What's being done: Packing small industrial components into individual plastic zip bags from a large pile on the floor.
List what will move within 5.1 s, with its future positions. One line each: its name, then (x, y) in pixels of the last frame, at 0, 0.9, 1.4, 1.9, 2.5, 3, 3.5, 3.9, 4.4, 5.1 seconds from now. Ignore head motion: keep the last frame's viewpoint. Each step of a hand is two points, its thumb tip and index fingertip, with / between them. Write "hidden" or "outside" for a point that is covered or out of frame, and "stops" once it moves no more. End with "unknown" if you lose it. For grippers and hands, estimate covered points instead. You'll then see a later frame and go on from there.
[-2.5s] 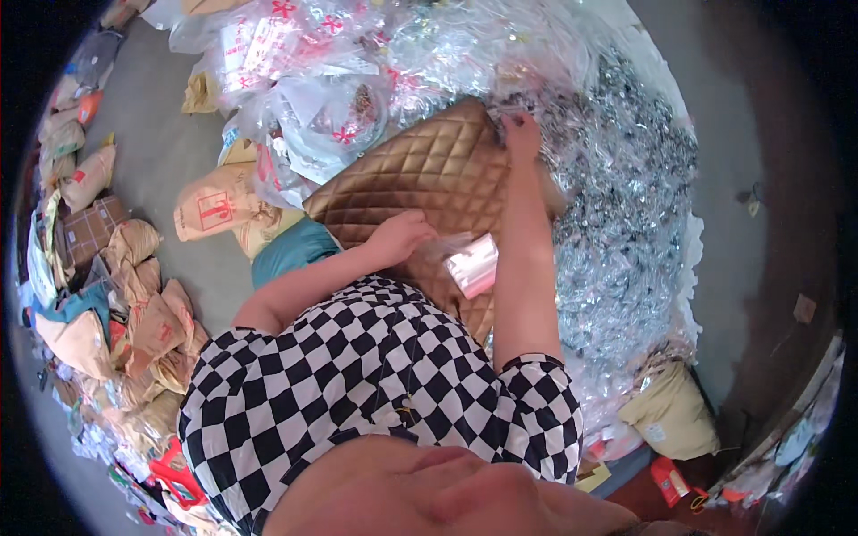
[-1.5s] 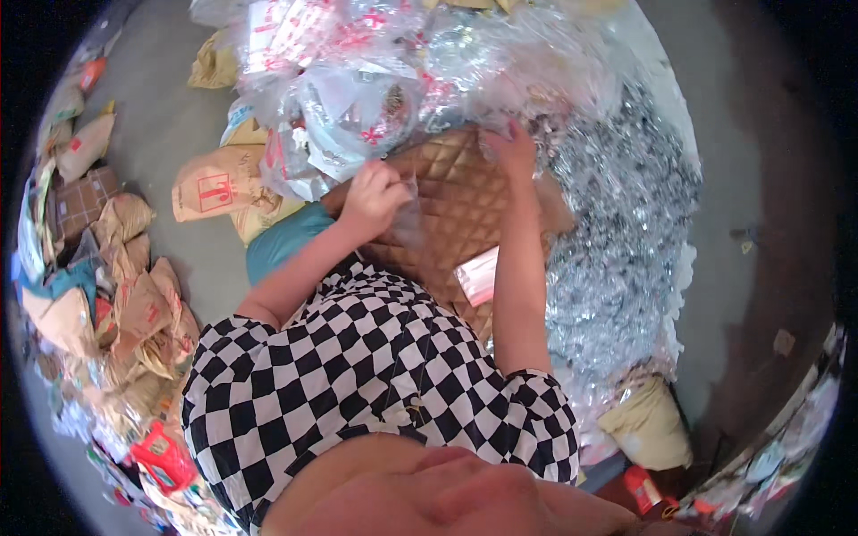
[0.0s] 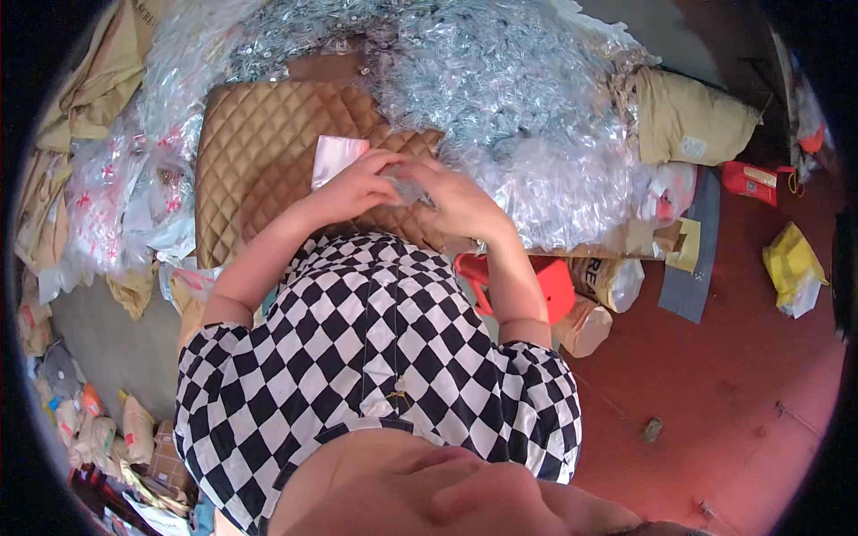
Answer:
small clear zip bag: hidden hidden (319, 193) (318, 200) (312, 210) (288, 140) (414, 195) (440, 223) (450, 224) hidden
handful of small wrapped components: hidden hidden (271, 122) (249, 132) (350, 91) (425, 110) (417, 195) (443, 226) (450, 229) hidden
left hand: (391, 202)/(398, 198) (323, 211)/(322, 197) (315, 216)/(314, 215) (309, 214)/(316, 203) (307, 197)/(301, 193) (279, 166)/(281, 146) (395, 228)/(404, 220) (423, 239)/(430, 233) (429, 238)/(438, 234) (359, 205)/(363, 180)
right hand: (419, 211)/(404, 177) (468, 137)/(473, 130) (270, 127)/(263, 104) (252, 132)/(253, 123) (341, 88)/(356, 80) (428, 109)/(434, 97) (435, 176)/(440, 165) (445, 222)/(443, 204) (452, 235)/(454, 212) (563, 213)/(576, 203)

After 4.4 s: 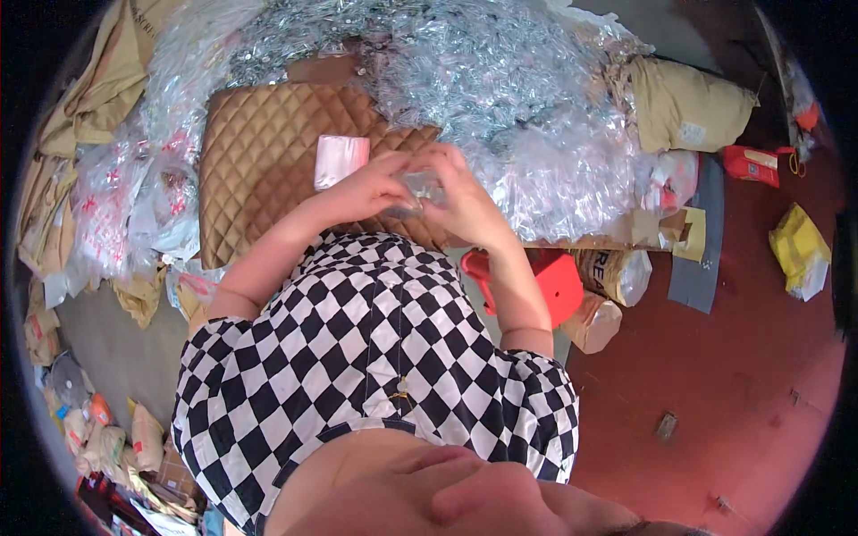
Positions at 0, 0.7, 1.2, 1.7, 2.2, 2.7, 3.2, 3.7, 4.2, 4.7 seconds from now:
small clear zip bag: hidden hidden hidden (288, 203) (274, 209) (252, 178) (255, 222) (294, 175) (341, 166) (418, 152)
handful of small wrapped components: hidden hidden hidden (324, 100) (305, 102) (260, 109) (246, 150) (298, 170) (342, 167) (413, 157)
left hand: (404, 208)/(412, 202) (336, 193)/(336, 168) (316, 191)/(318, 183) (263, 184)/(261, 185) (275, 202)/(269, 201) (250, 199)/(246, 180) (247, 226)/(246, 213) (290, 194)/(294, 186) (338, 198)/(344, 189) (331, 143)/(328, 124)
right hand: (423, 198)/(421, 175) (539, 167)/(551, 154) (452, 136)/(455, 131) (322, 82)/(318, 87) (300, 109)/(316, 98) (257, 111)/(255, 104) (235, 152)/(235, 142) (307, 164)/(307, 160) (351, 153)/(357, 140) (448, 137)/(445, 131)

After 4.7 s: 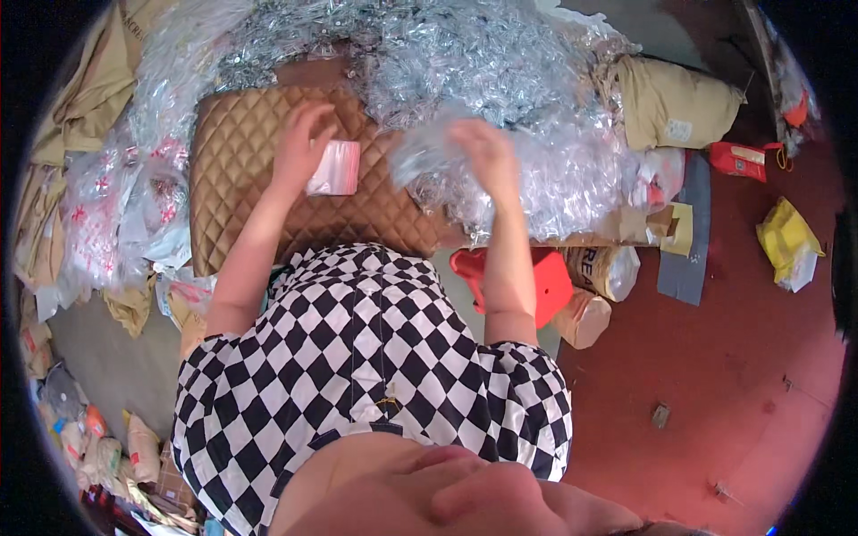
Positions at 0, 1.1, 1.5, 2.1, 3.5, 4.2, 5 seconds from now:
small clear zip bag: hidden (298, 186) (279, 162) (218, 164) (383, 183) (521, 156) hidden
handful of small wrapped components: hidden (345, 66) (324, 33) (223, 73) (387, 184) (519, 160) hidden
left hand: (335, 140)/(332, 119) (279, 189)/(281, 187) (270, 182)/(267, 183) (215, 176)/(208, 165) (360, 196)/(368, 196) (341, 181)/(344, 148) (290, 195)/(293, 187)
right hand: (462, 138)/(459, 131) (346, 55)/(347, 37) (320, 38)/(327, 30) (211, 83)/(225, 55) (386, 197)/(375, 174) (563, 149)/(554, 140) (449, 99)/(454, 89)

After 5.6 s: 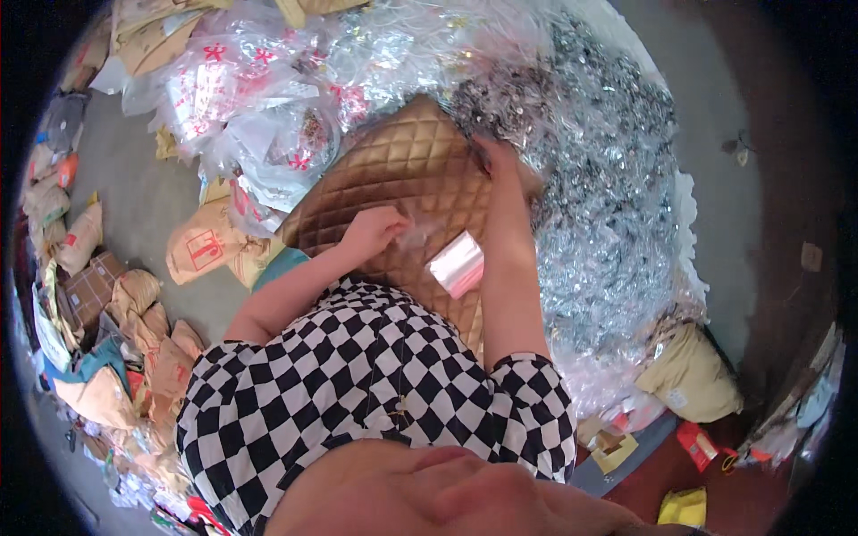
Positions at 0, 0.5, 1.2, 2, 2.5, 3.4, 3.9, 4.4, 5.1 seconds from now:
small clear zip bag: (417, 234) (404, 211) (394, 211) (497, 293) (511, 318) hidden hidden hidden hidden
small clear zip bag: hidden hidden hidden hidden hidden hidden hidden (433, 222) (396, 201)
handful of small wrapped components: (483, 151) (520, 136) (494, 172) (499, 294) (510, 321) hidden hidden hidden hidden
handful of small wrapped components: hidden hidden hidden hidden hidden hidden hidden (514, 104) (449, 99)
left hand: (403, 234)/(401, 226) (395, 203)/(391, 193) (394, 190)/(404, 179) (469, 308)/(478, 307) (491, 325)/(498, 324) (433, 260)/(439, 246) (427, 232)/(432, 226) (427, 221)/(421, 216) (383, 194)/(389, 180)
right hand: (467, 135)/(474, 141) (524, 134)/(531, 119) (497, 190)/(505, 172) (494, 303)/(505, 281) (507, 337)/(514, 321) (618, 322)/(628, 321) (641, 278)/(644, 272) (505, 106)/(518, 94) (449, 101)/(458, 83)

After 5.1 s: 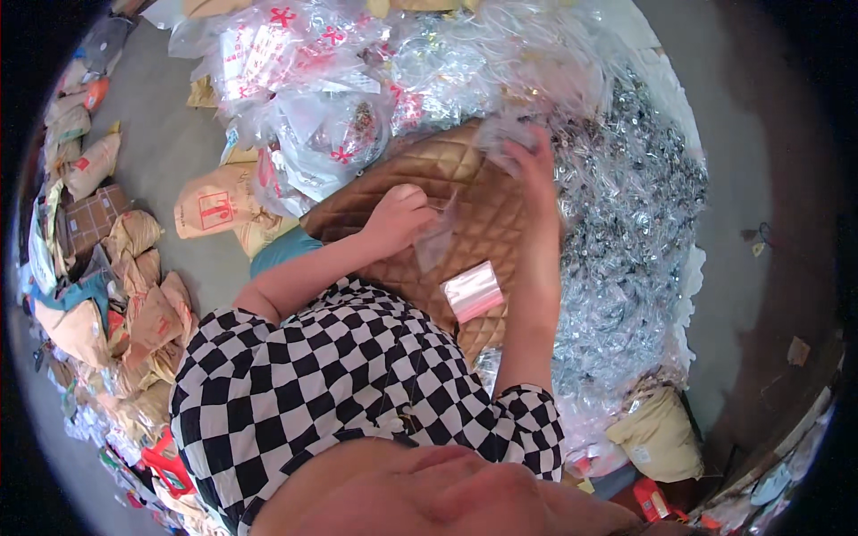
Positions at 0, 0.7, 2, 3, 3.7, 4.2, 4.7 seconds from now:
small clear zip bag: (436, 236) (402, 213) (515, 361) hidden hidden hidden hidden
small clear zip bag: hidden hidden hidden hidden (458, 269) (436, 260) (426, 267)
handful of small wrapped components: (507, 141) (459, 162) (510, 364) hidden hidden hidden hidden
handful of small wrapped components: hidden hidden hidden hidden (612, 294) (592, 206) (530, 220)
left hand: (425, 225)/(433, 215) (394, 208)/(403, 199) (513, 356)/(515, 358) (453, 293)/(468, 282) (449, 272)/(449, 266) (418, 254)/(426, 250) (428, 271)/(420, 260)
right hand: (506, 144)/(520, 125) (463, 173)/(471, 151) (520, 377)/(523, 367) (606, 364)/(614, 366) (607, 301)/(616, 291) (594, 204)/(600, 200) (536, 224)/(540, 202)

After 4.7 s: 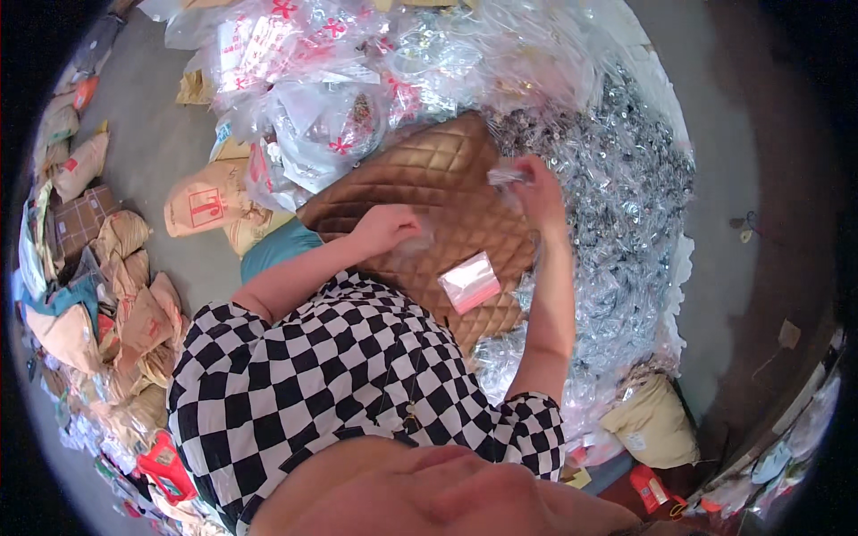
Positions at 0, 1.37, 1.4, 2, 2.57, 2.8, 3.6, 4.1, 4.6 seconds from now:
small clear zip bag: (417, 234) (482, 261) (488, 271) (507, 280) hidden hidden hidden hidden hidden
small clear zip bag: hidden hidden hidden hidden hidden hidden (436, 268) (434, 235) (441, 198)
handful of small wrapped components: (509, 180) (486, 260) (492, 271) (502, 285) hidden hidden hidden hidden hidden
handful of small wrapped components: hidden hidden hidden hidden hidden hidden (529, 166) (535, 187) (449, 117)
left hand: (419, 237)/(410, 228) (454, 272)/(461, 271) (459, 281)/(467, 280) (512, 267)/(522, 266) (423, 253)/(430, 240) (425, 257)/(424, 249) (442, 243)/(436, 239) (435, 233)/(431, 224) (411, 224)/(427, 193)
right hand: (516, 183)/(516, 162) (508, 270)/(505, 251) (507, 276)/(505, 258) (526, 296)/(527, 287) (579, 328)/(584, 331) (586, 289)/(595, 287) (529, 181)/(541, 167) (528, 183)/(542, 171) (440, 118)/(462, 102)

